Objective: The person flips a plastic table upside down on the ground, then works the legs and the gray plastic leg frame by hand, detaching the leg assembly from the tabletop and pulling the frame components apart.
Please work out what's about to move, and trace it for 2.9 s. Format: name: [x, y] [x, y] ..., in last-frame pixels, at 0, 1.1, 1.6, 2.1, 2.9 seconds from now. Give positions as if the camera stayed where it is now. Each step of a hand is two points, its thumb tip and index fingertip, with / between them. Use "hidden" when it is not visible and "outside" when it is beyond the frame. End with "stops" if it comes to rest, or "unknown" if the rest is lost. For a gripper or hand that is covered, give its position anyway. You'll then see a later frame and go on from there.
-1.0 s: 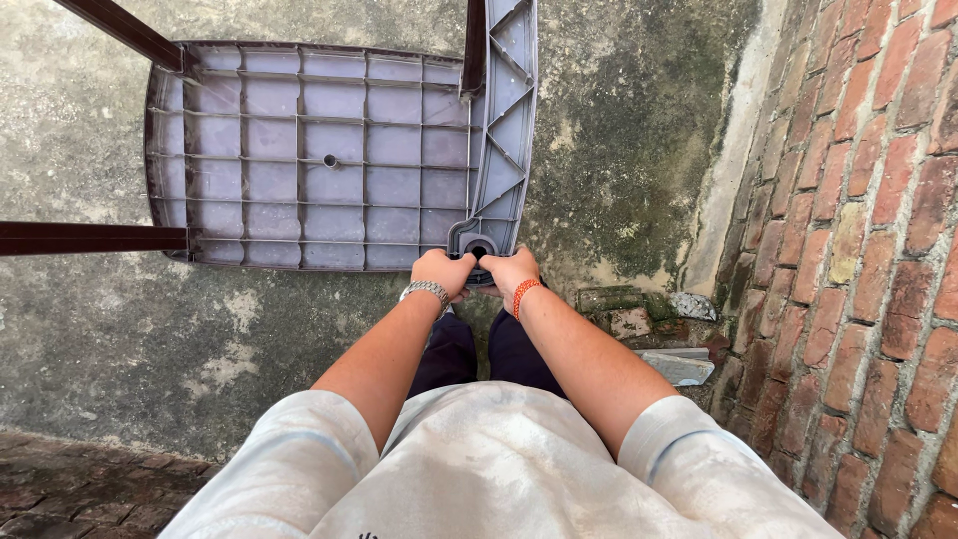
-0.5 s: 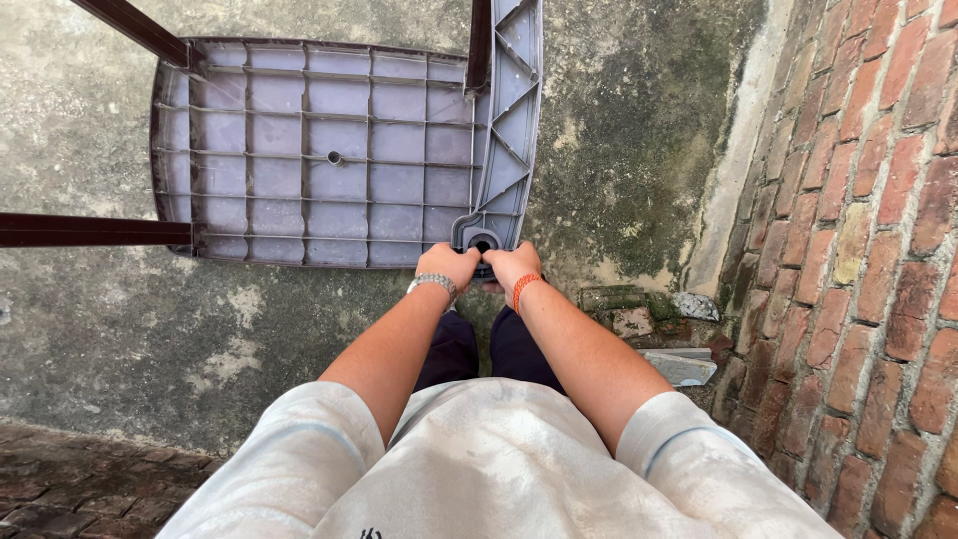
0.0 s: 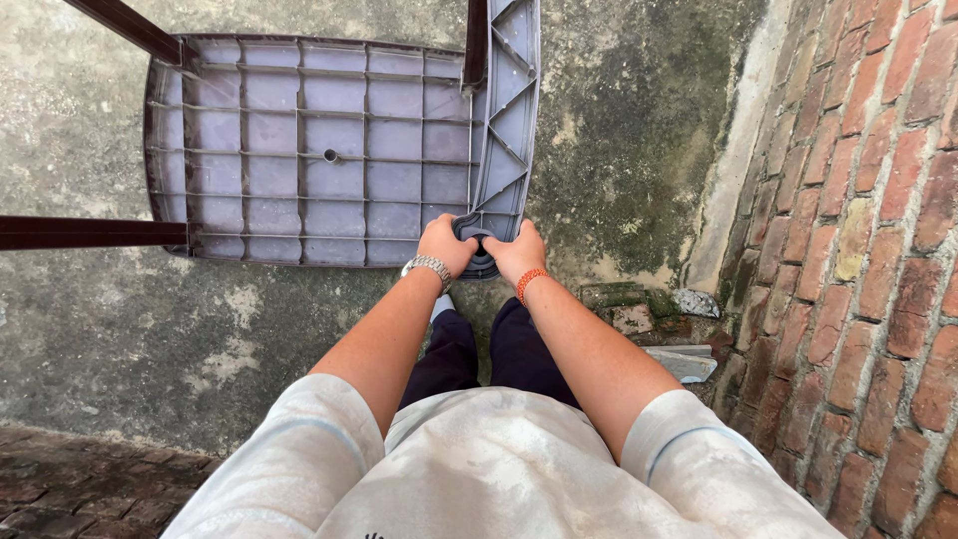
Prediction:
left hand: [476, 238]/[457, 218] [472, 253]/[456, 263] [471, 254]/[453, 264] [475, 240]/[455, 227] [473, 243]/[455, 229]
right hand: [486, 240]/[508, 231] [482, 255]/[500, 249] [480, 255]/[501, 250] [486, 241]/[507, 230] [483, 245]/[515, 231]

